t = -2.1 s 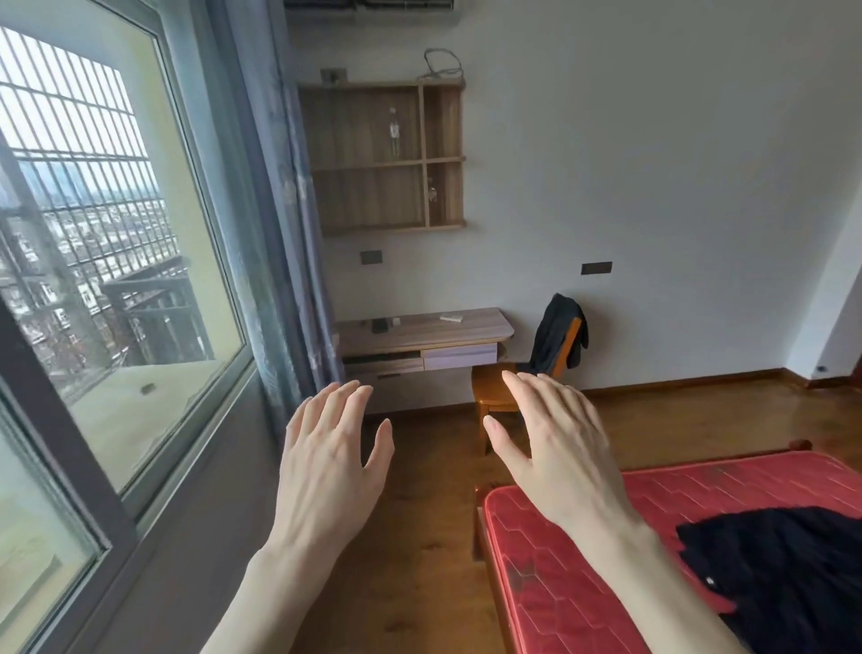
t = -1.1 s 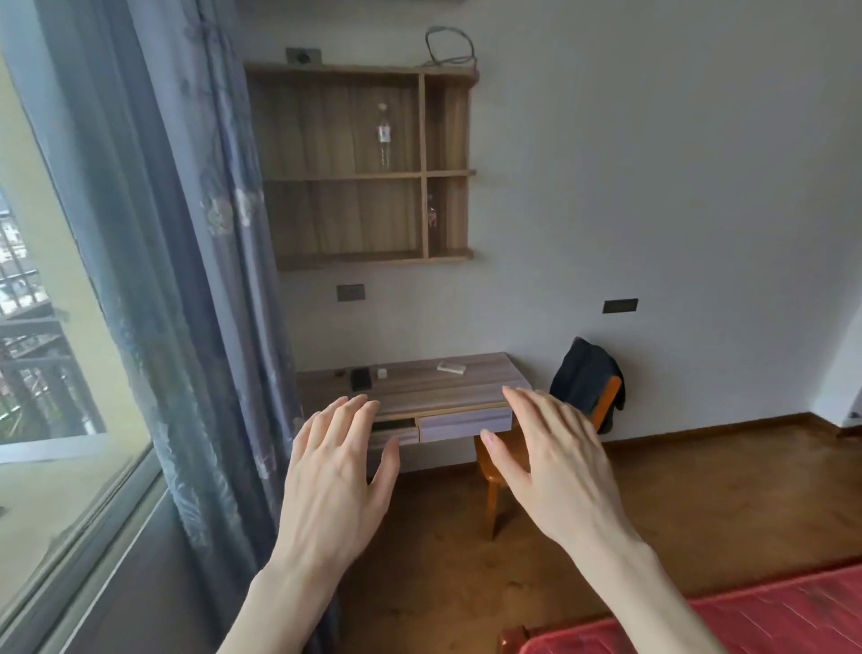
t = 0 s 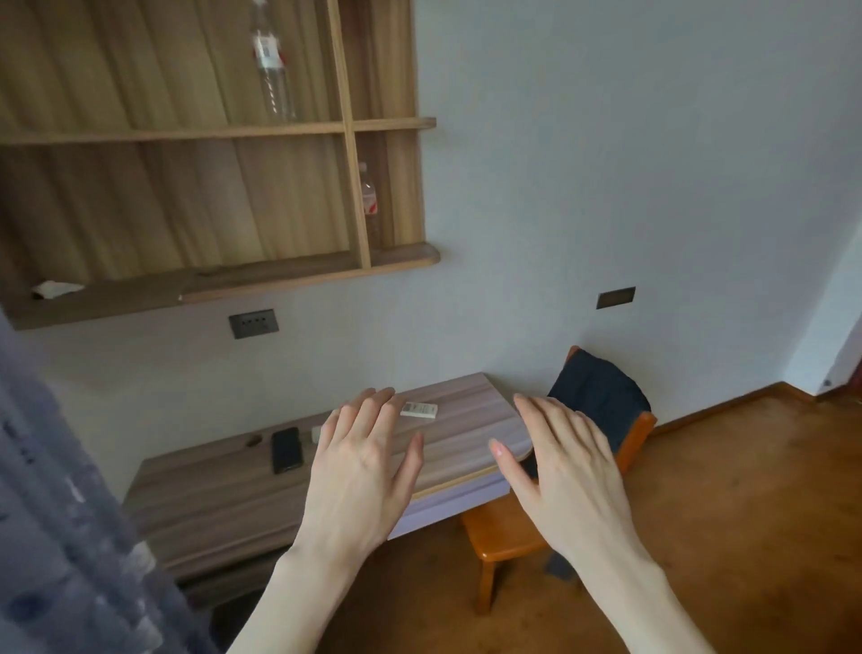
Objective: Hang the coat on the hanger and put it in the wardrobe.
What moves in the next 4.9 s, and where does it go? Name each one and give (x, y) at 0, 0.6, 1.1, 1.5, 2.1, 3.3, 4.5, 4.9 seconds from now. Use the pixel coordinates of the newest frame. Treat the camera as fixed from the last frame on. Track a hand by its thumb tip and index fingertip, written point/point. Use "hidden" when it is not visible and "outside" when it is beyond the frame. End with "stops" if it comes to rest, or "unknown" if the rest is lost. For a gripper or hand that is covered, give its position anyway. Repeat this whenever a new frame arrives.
left hand: (413, 434)/(399, 407) (482, 333)/(478, 322) (566, 306)/(571, 299) (665, 316)/(671, 310) (842, 283)/(841, 279) outside outside outside
right hand: (499, 449)/(521, 409) (527, 349)/(552, 332) (612, 321)/(647, 316) (730, 346)/(777, 344) outside outside outside outside

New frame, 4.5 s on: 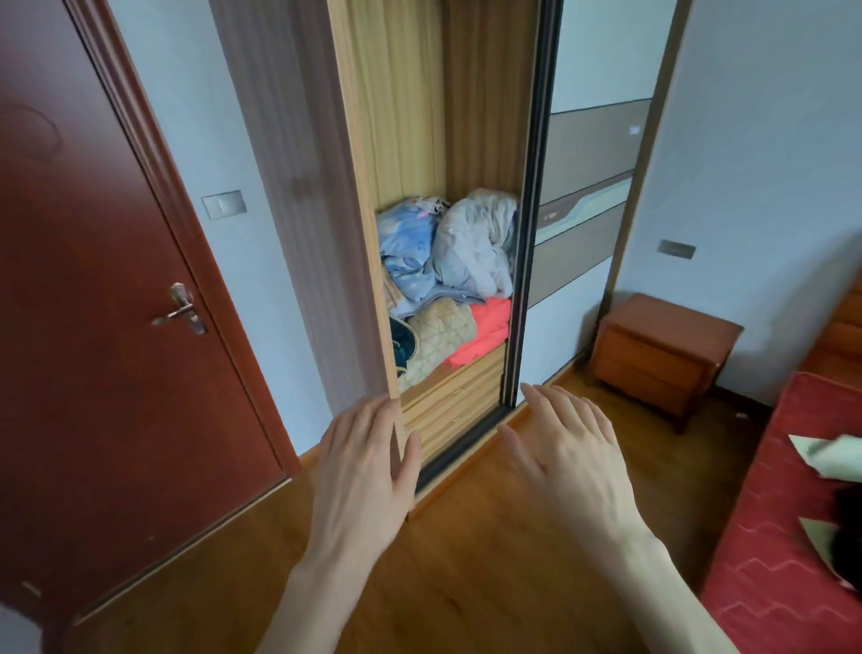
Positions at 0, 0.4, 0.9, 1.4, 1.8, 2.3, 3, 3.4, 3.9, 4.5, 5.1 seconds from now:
maroon hooded coat with black lining: (851, 533) (851, 533) (851, 533) (851, 533) (851, 533) (851, 533) (851, 533) (851, 533) (851, 533) outside outside
left hand: (417, 433)/(399, 408) (431, 352)/(428, 333) (536, 309)/(537, 298) (699, 296)/(702, 284) (771, 289)/(771, 280) (847, 264)/(853, 261) outside outside outside (855, 492)/outside (838, 501)/(858, 514)
right hand: (507, 422)/(522, 388) (498, 349)/(527, 332) (609, 349)/(648, 337) (777, 330)/(821, 331) (850, 335)/outside outside outside outside outside (855, 512)/(857, 521) (851, 548)/(854, 546)

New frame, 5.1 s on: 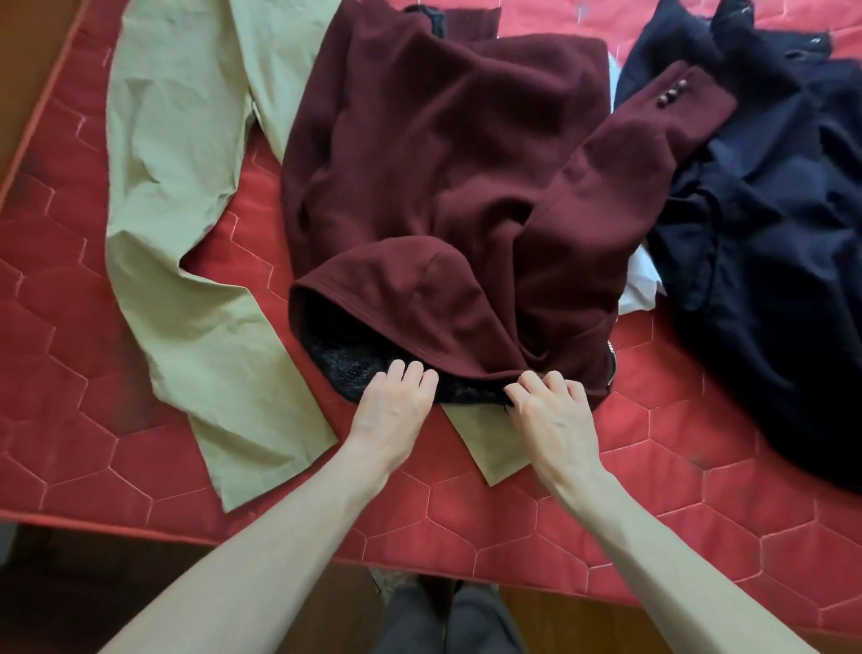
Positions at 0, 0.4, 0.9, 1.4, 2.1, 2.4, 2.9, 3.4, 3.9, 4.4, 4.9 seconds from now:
maroon hooded coat with black lining: (465, 202) (471, 183) (535, 36) outside outside outside outside outside outside hidden hidden
left hand: (400, 421)/(419, 393) (428, 367)/(425, 352) unknown
right hand: (528, 414)/(521, 409) (591, 364)/(575, 347) unknown

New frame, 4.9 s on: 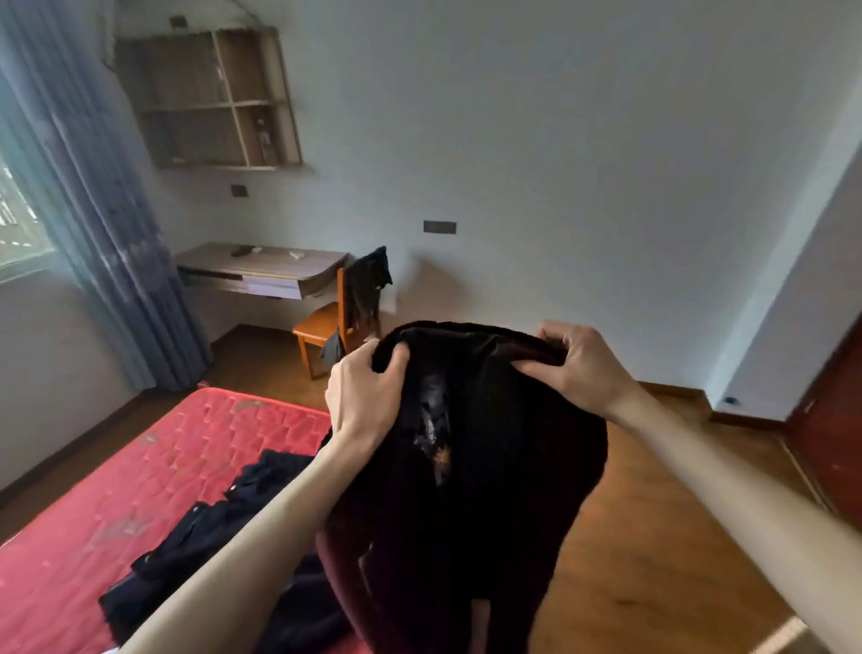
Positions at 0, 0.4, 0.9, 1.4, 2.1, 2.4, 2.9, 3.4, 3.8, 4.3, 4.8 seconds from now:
maroon hooded coat with black lining: (461, 483) (612, 431) (719, 403) (788, 354) outside outside outside outside outside outside outside
left hand: (399, 342)/(399, 364) (572, 295)/(556, 315) (701, 283)/(675, 309) (828, 259)/(778, 281) outside outside outside outside outside outside outside
right hand: (512, 361)/(538, 366) (686, 320)/(688, 325) (828, 307)/(832, 311) outside outside outside outside unknown

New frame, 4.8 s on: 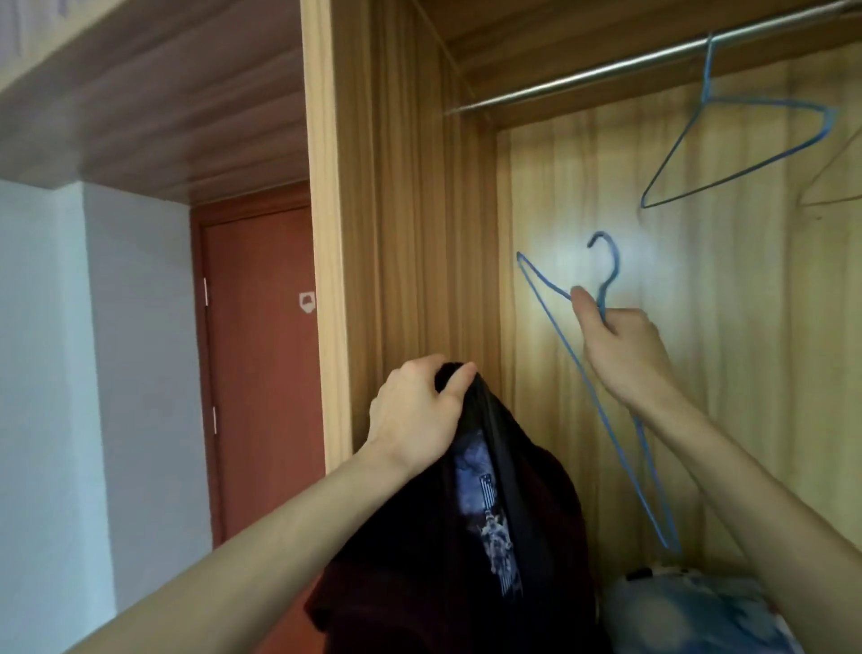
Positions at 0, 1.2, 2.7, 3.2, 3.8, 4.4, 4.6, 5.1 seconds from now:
blue wire hanger: (603, 371) hidden hidden hidden outside hidden hidden hidden
left hand: (469, 358)/(450, 395) outside outside unknown
right hand: (573, 292)/(600, 353) outside outside outside outside outside outside outside

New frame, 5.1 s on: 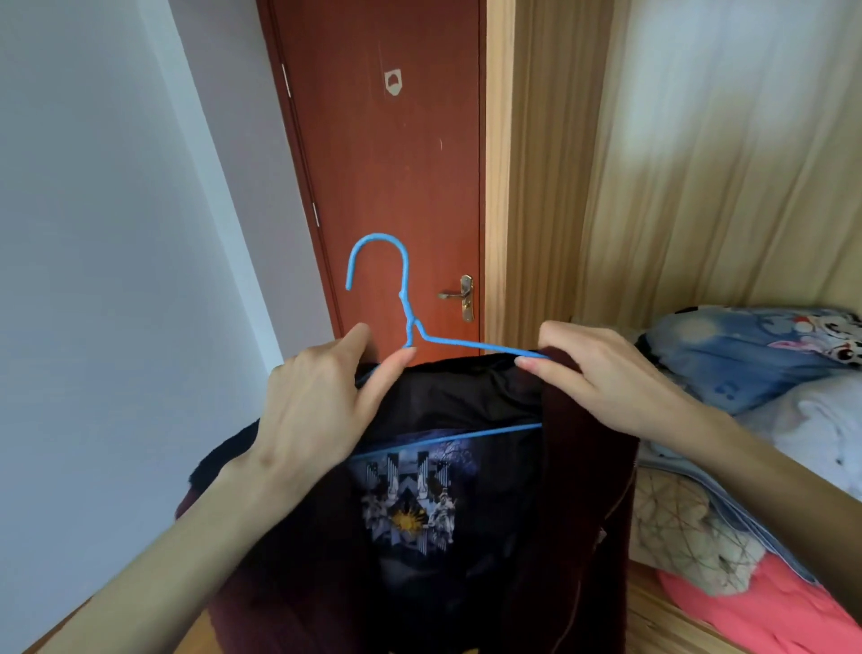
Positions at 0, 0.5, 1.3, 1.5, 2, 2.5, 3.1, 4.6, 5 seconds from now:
maroon hooded coat with black lining: (418, 519) (435, 505) (419, 477) (426, 462) (457, 472) (460, 471) (482, 444) (523, 437) (541, 425)
blue wire hanger: (415, 380) (426, 372) (409, 363) (422, 338) (464, 352) (451, 366) (531, 331) (547, 334) (558, 317)
left hand: (407, 346)/(364, 375) (365, 373)/(332, 394) (353, 368)/(320, 387) (370, 345)/(332, 375) (412, 346)/(368, 355) (400, 317)/(364, 333) (358, 318)/(368, 326) (498, 338)/(456, 328) (516, 310)/(477, 312)
right hand: (522, 356)/(560, 369) (553, 371)/(569, 353) (579, 324)/(569, 303) (481, 409)/(491, 332) (507, 342)/(515, 326) (509, 356)/(503, 325) (575, 333)/(575, 316) (591, 328)/(592, 302) (682, 308)/(660, 293)

